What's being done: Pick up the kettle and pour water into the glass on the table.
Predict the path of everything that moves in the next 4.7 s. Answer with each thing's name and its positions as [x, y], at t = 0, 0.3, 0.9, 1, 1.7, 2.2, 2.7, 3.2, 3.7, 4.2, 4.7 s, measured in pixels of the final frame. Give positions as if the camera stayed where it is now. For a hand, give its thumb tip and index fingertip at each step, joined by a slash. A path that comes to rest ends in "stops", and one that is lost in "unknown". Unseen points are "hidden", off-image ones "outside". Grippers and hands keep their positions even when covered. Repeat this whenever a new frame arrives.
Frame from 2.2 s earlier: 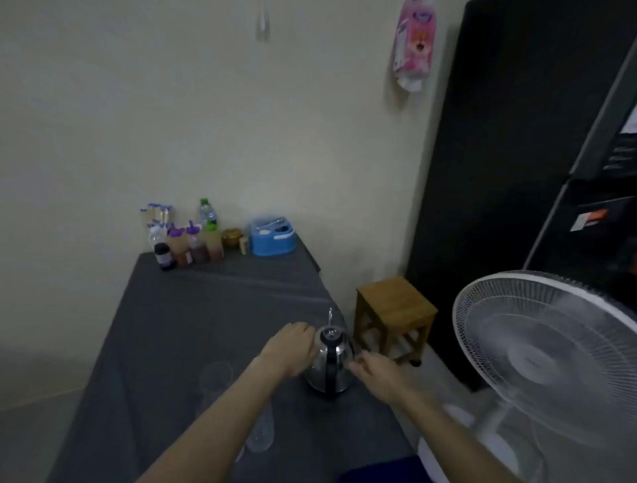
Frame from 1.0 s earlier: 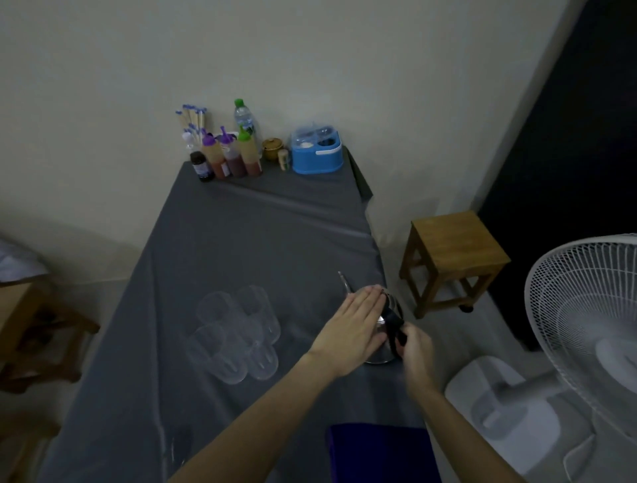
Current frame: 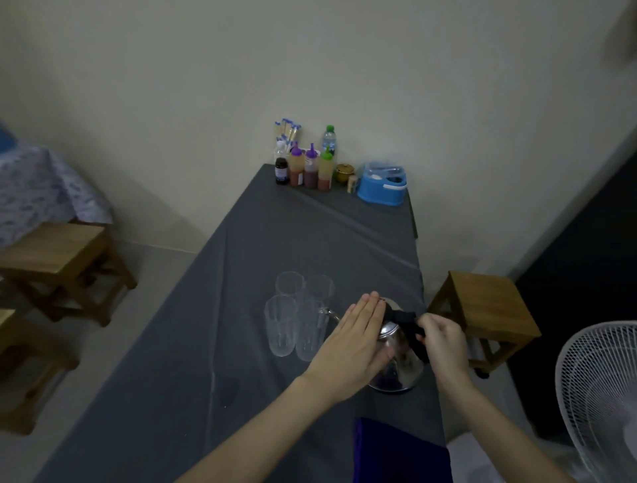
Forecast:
stainless steel kettle with black handle: [397, 354] [397, 349] [402, 337] [403, 337] [399, 327] [404, 323] [405, 321] [403, 322] [402, 332] [385, 341] [351, 331]
left hand: [393, 343]/[382, 297] [392, 340]/[378, 293] [395, 328]/[374, 284] [391, 326]/[372, 283] [386, 320]/[364, 277] [390, 316]/[366, 275] [391, 315]/[365, 274] [388, 315]/[362, 274] [392, 318]/[370, 279] [386, 322]/[377, 280] [336, 315]/[333, 271]
right hand: [420, 319]/[417, 337] [416, 310]/[409, 325] [411, 293]/[405, 309] [410, 291]/[405, 308] [402, 280]/[401, 300] [404, 276]/[407, 299] [404, 274]/[407, 298] [400, 274]/[403, 297] [409, 286]/[406, 306] [413, 305]/[406, 319] [375, 284]/[364, 300]

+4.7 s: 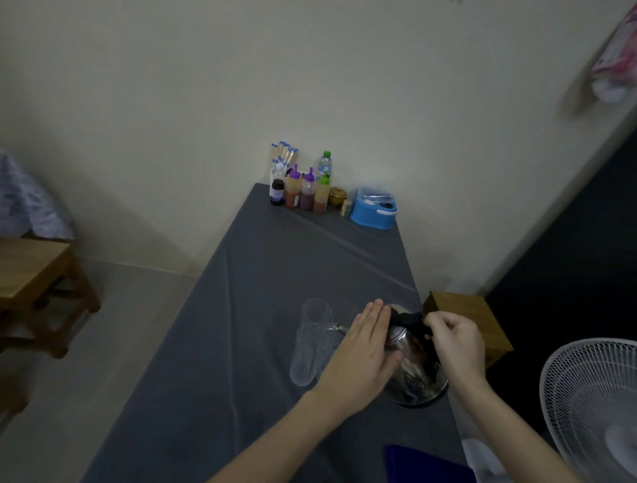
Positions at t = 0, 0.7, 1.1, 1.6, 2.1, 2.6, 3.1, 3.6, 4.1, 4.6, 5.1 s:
stainless steel kettle with black handle: [413, 362] [400, 362] [400, 357] [404, 361] [407, 358] [407, 356] [406, 364] [415, 368] [424, 337] [415, 326] [417, 320]
left hand: [405, 349]/[388, 303] [384, 347]/[368, 302] [385, 346]/[364, 299] [383, 346]/[365, 301] [385, 344]/[366, 298] [384, 342]/[367, 297] [387, 345]/[374, 299] [414, 339]/[406, 299] [412, 313]/[400, 281] [400, 306]/[382, 276] [398, 301]/[378, 272]
right hand: [426, 316]/[418, 331] [407, 311]/[412, 336] [403, 306]/[406, 329] [403, 306]/[412, 328] [406, 301]/[415, 324] [406, 302]/[412, 323] [415, 315]/[415, 336] [445, 328]/[435, 327] [435, 297]/[426, 309] [416, 281]/[417, 302] [413, 272]/[419, 292]

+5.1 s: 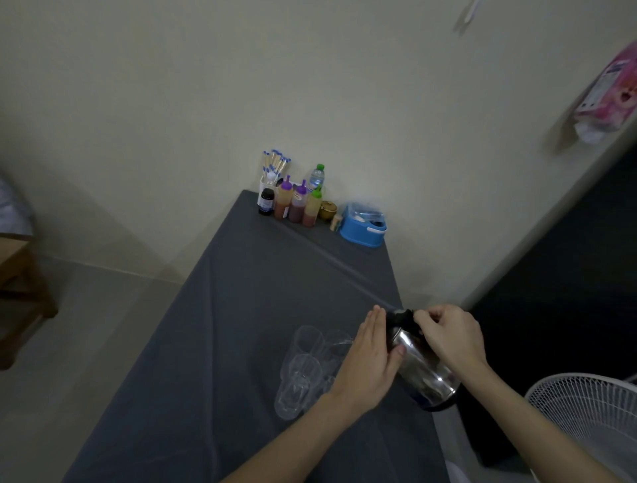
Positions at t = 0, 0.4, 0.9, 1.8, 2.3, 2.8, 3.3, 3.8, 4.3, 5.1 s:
stainless steel kettle with black handle: [423, 364] [422, 361] [423, 363] [422, 385] [395, 362] [393, 352] [389, 347] [385, 341] [381, 329] [383, 325]
left hand: [405, 344]/[381, 306] [404, 339]/[380, 303] [403, 341]/[380, 305] [416, 352]/[402, 312] [381, 341]/[360, 299] [372, 340]/[348, 300] [368, 339]/[344, 298] [365, 337]/[339, 297] [363, 334]/[331, 295] [367, 335]/[329, 296]
right hand: [418, 309]/[424, 332] [416, 307]/[426, 328] [415, 310]/[426, 334] [440, 337]/[430, 353] [399, 307]/[399, 329] [383, 301]/[393, 322] [378, 297]/[384, 317] [371, 293]/[380, 311] [362, 286]/[377, 303] [359, 287]/[374, 302]

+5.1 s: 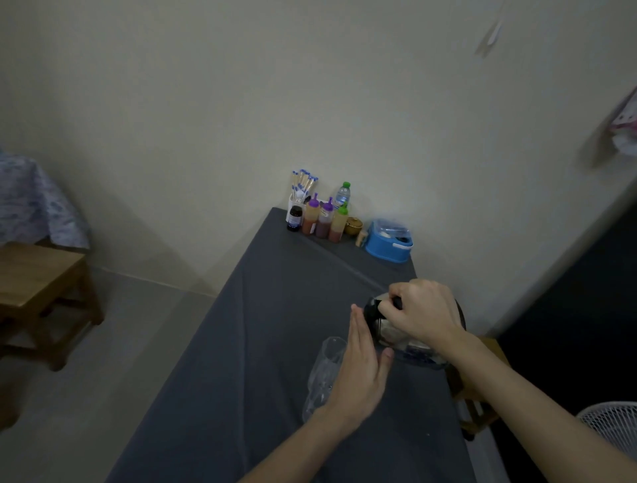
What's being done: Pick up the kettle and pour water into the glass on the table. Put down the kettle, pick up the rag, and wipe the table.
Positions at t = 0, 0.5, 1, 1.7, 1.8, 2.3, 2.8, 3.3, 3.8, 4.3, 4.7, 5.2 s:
stainless steel kettle with black handle: [410, 337] [419, 355] [448, 417] [428, 414] [431, 417] [426, 412] stops
left hand: [394, 344]/[357, 306] [400, 345]/[380, 304] [484, 387]/[463, 357] [452, 416]/[445, 378] [450, 425]/[447, 385] outside outside outside outside stops
right hand: [386, 299]/[400, 312] [418, 305]/[422, 325] [486, 388]/[480, 391] [461, 420]/[466, 431] [465, 425]/[472, 438] outside outside outside outside outside/[377, 480] outside outside

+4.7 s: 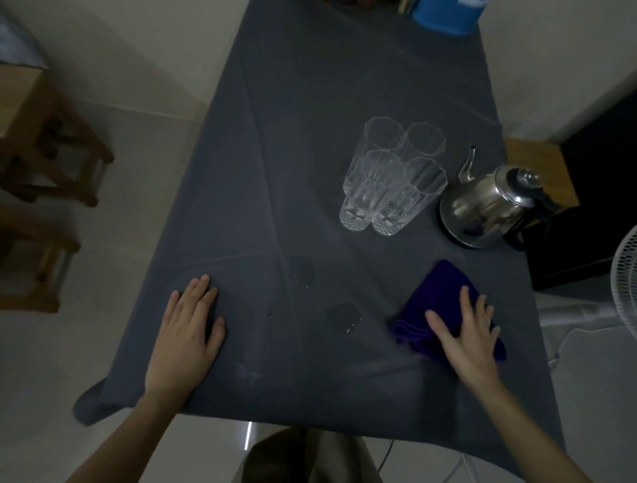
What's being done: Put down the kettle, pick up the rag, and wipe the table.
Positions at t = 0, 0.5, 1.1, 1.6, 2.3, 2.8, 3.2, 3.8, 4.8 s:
purple rag: [446, 314] [418, 346] [358, 332] [292, 322] [222, 307] [223, 278] [273, 232] [283, 273] [405, 298]
left hand: [224, 316]/[214, 289] [222, 317]/[213, 290] [223, 317]/[213, 290] [222, 317]/[214, 289] [203, 310]/[193, 286] [203, 309]/[193, 285] [202, 309]/[193, 285] [203, 310]/[194, 286] [191, 319]/[174, 297]
right hand: [428, 313]/[463, 283] [409, 365]/[410, 318] [361, 323]/[366, 302] [285, 322]/[293, 293] [256, 353]/[242, 313] [254, 320]/[242, 300] [304, 262]/[297, 245] [308, 304]/[304, 286] [399, 315]/[408, 283]

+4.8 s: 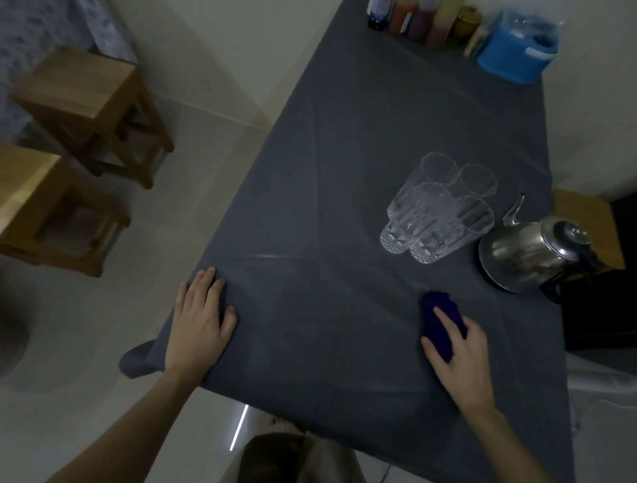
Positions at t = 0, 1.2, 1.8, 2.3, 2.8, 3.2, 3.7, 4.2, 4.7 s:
purple rag: [442, 324] [446, 324] [385, 279] [355, 290] [423, 287] [348, 297] [416, 293] [266, 277] [441, 302]
right hand: [423, 342]/[438, 312] [436, 340]/[442, 315] [369, 289]/[380, 270] [354, 309]/[351, 283] [410, 296]/[418, 282] [347, 316]/[345, 289] [407, 304]/[411, 285] [270, 297]/[257, 274] [429, 305]/[439, 288]

